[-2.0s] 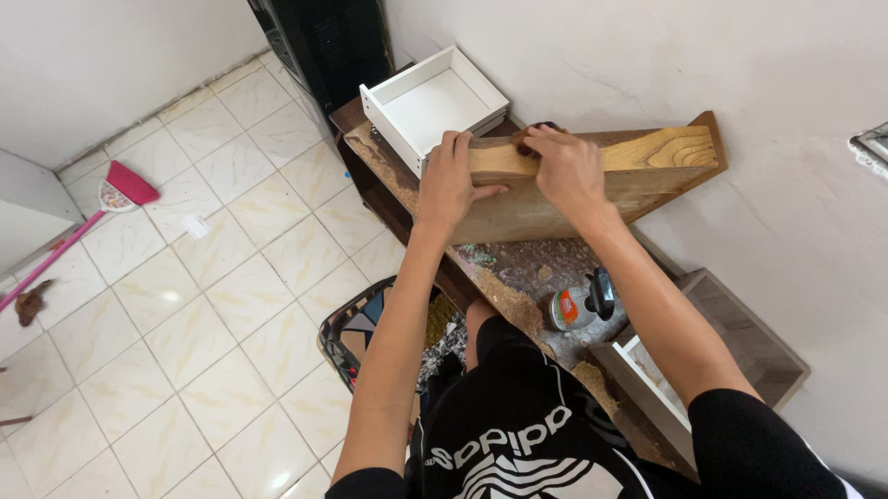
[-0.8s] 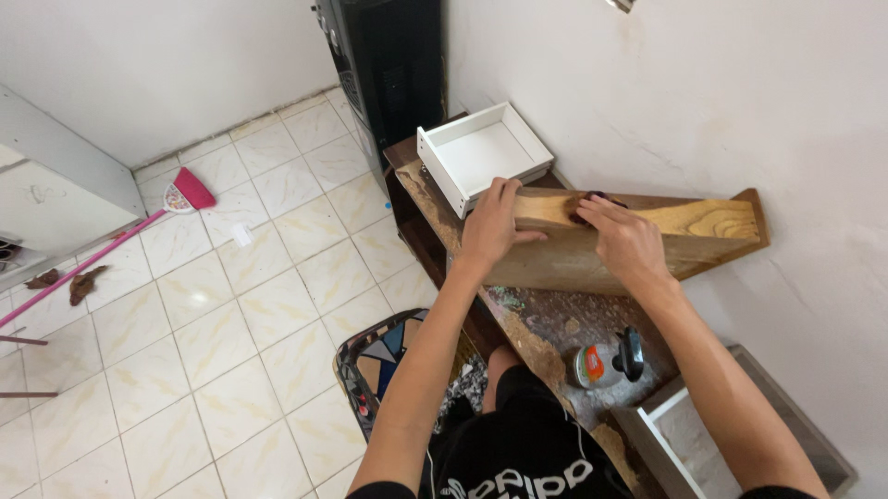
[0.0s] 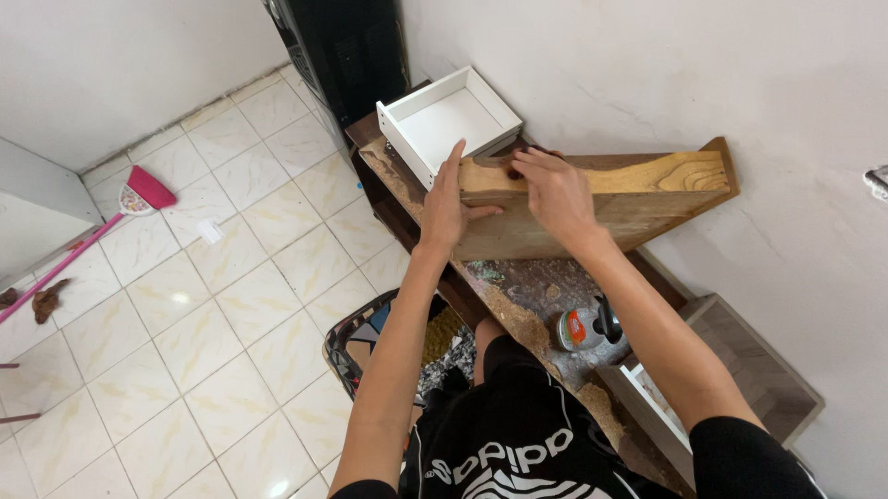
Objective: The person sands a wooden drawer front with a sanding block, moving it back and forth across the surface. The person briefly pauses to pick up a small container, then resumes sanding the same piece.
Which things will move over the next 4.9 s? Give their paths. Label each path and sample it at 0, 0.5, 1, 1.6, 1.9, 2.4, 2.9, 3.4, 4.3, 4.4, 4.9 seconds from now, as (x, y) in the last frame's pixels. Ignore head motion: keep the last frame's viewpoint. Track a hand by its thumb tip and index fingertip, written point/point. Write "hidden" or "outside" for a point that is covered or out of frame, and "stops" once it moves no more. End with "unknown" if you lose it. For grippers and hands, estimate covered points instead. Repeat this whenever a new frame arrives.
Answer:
small dark brown sanding block: (523, 162) (567, 161) (563, 176) (532, 191) (544, 169) (517, 190) (495, 162) (520, 180) (516, 174) (501, 169) (524, 185)
left hand: (494, 214)/(467, 142) (502, 214)/(479, 155) (504, 216)/(459, 154) (503, 215)/(461, 155) (504, 219)/(460, 157) (503, 217)/(461, 158) (503, 215)/(459, 156) (503, 217)/(458, 159) stops
right hand: (536, 177)/(519, 163) (585, 170)/(568, 159) (576, 183)/(560, 174) (549, 201)/(528, 192) (559, 177)/(545, 167) (539, 203)/(519, 193) (512, 168)/(496, 160) (538, 190)/(522, 182) (532, 179)/(515, 171) (515, 173)/(499, 165) (541, 192)/(524, 185)

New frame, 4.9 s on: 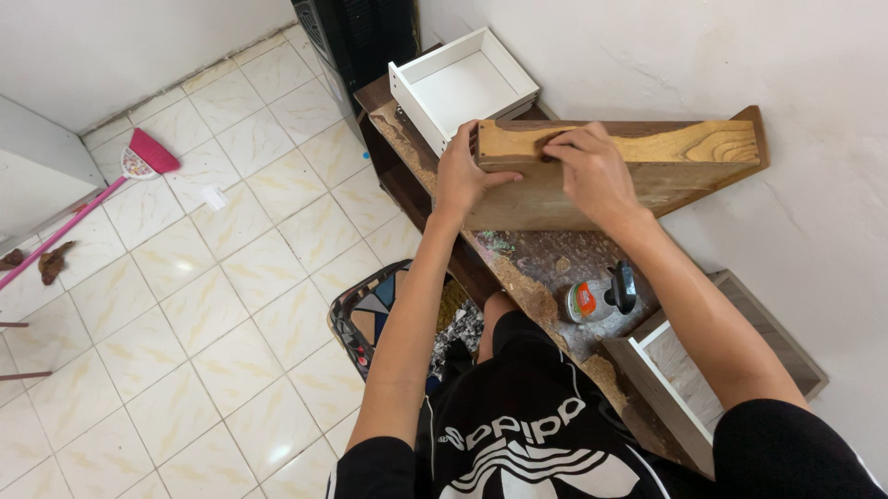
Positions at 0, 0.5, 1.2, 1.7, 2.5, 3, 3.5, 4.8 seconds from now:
small dark brown sanding block: (548, 147) (493, 150) (495, 135) (599, 138) (581, 136) (574, 161) (546, 143) (576, 124)
right hand: (565, 155)/(548, 147) (510, 164)/(494, 155) (511, 144)/(497, 136) (616, 145)/(600, 135) (599, 145)/(584, 136) (593, 171)/(574, 162) (565, 155)/(548, 144) (592, 130)/(574, 124)

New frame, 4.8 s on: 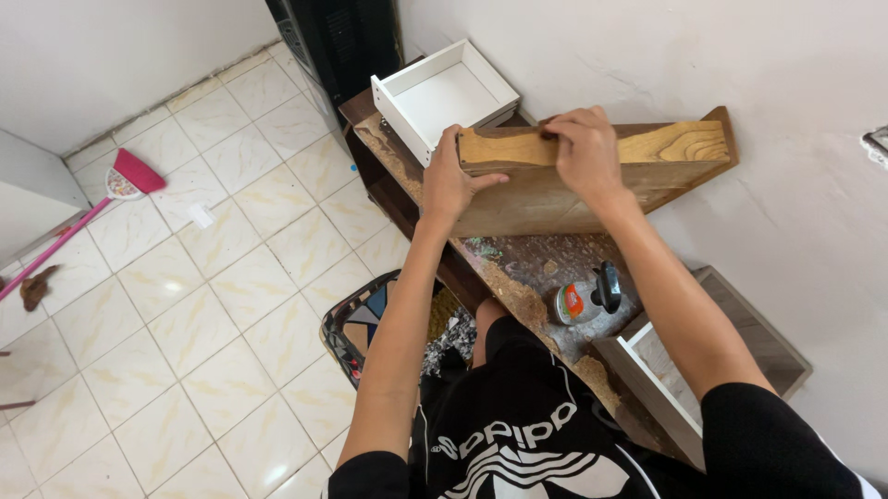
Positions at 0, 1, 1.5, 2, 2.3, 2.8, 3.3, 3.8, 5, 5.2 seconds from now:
small dark brown sanding block: (549, 129) (555, 156) (542, 132) (594, 140) (514, 136) (606, 142) (486, 131) (530, 140) (520, 162) (570, 140)
right hand: (566, 134)/(548, 128) (577, 168)/(559, 158) (555, 136)/(539, 131) (611, 148)/(593, 137) (529, 141)/(513, 136) (619, 144)/(606, 140) (504, 135)/(487, 129) (547, 147)/(530, 141) (541, 170)/(523, 162) (587, 147)/(570, 141)

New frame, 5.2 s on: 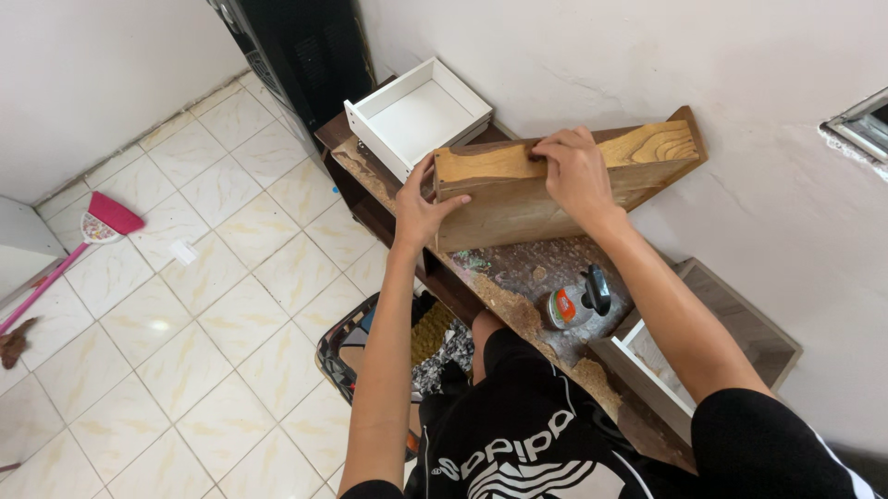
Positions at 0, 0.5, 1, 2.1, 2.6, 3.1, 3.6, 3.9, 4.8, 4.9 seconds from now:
wooden drawer: (563, 187) (567, 194) (593, 196) (579, 187) (575, 189) (571, 184) (576, 180) stops
small dark brown sanding block: (536, 151) (497, 180) (535, 158) (581, 167) (525, 163) (571, 140) (574, 158) (573, 135) (569, 135) (527, 149)
left hand: (471, 199)/(436, 150) (469, 206)/(438, 155) (518, 199)/(478, 160) (527, 199)/(484, 151) stops
right hand: (553, 156)/(536, 152) (517, 188)/(499, 182) (549, 164)/(538, 155) (601, 176)/(583, 166) (546, 175)/(528, 167) (589, 147)/(572, 139) (595, 166)/(578, 160) (588, 139)/(573, 132) (583, 139)/(565, 133) (544, 150)/(529, 145)

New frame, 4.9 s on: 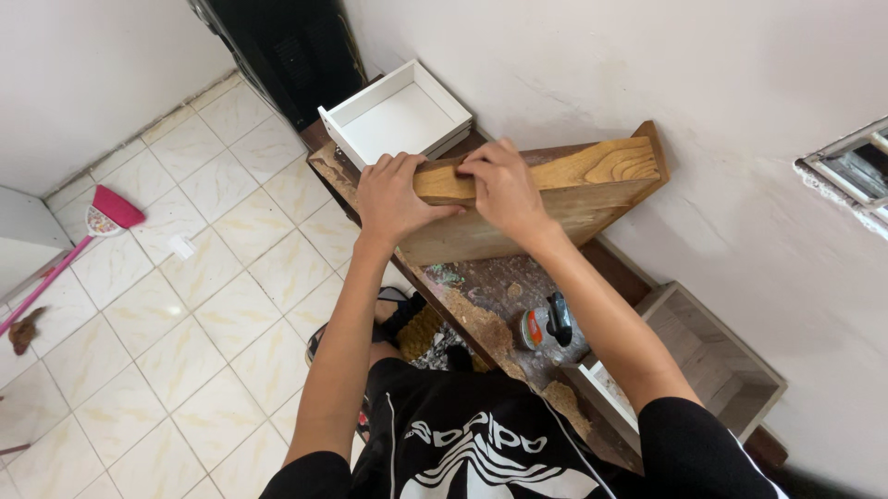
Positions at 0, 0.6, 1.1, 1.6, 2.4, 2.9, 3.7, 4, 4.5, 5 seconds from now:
small dark brown sanding block: (465, 169) (538, 157) (543, 183) (489, 163) (479, 163) (556, 165) (558, 170) (474, 162) (535, 171) (451, 183)
right hand: (483, 170)/(466, 165) (554, 166)/(536, 157) (562, 195)/(541, 186) (503, 166)/(487, 160) (498, 167)/(481, 162) (576, 174)/(557, 166) (574, 174)/(557, 167) (493, 167)/(474, 163) (549, 175)/(531, 171) (470, 189)/(451, 185)

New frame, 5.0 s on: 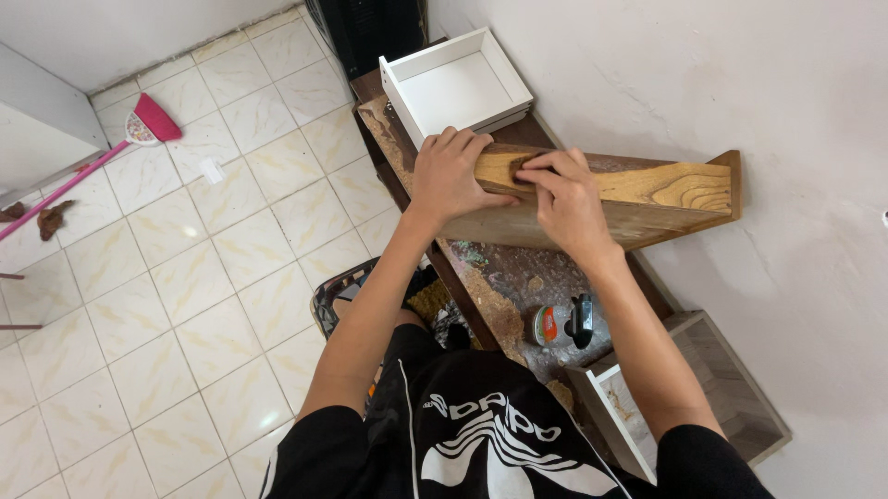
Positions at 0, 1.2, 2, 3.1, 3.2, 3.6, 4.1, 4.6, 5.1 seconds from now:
wooden drawer: (580, 202) (571, 193) (570, 194) (567, 199) (563, 200) (563, 202) stops
small dark brown sanding block: (523, 171) (596, 153) (578, 167) (482, 148) (448, 151) (517, 162) (445, 178) (454, 153) (524, 170)
left hand: (518, 208)/(484, 143) (492, 196)/(445, 128) (490, 199)/(445, 129) (478, 201)/(442, 137) (474, 199)/(446, 135) (477, 201)/(441, 140) (470, 198)/(449, 140) (474, 201)/(444, 145) (476, 204)/(445, 144)
right hand: (541, 180)/(523, 172) (607, 161)/(603, 149) (592, 180)/(583, 163) (493, 156)/(482, 145) (464, 159)/(453, 147) (529, 171)/(518, 159) (463, 188)/(451, 174) (470, 158)/(459, 149) (538, 181)/(528, 167)

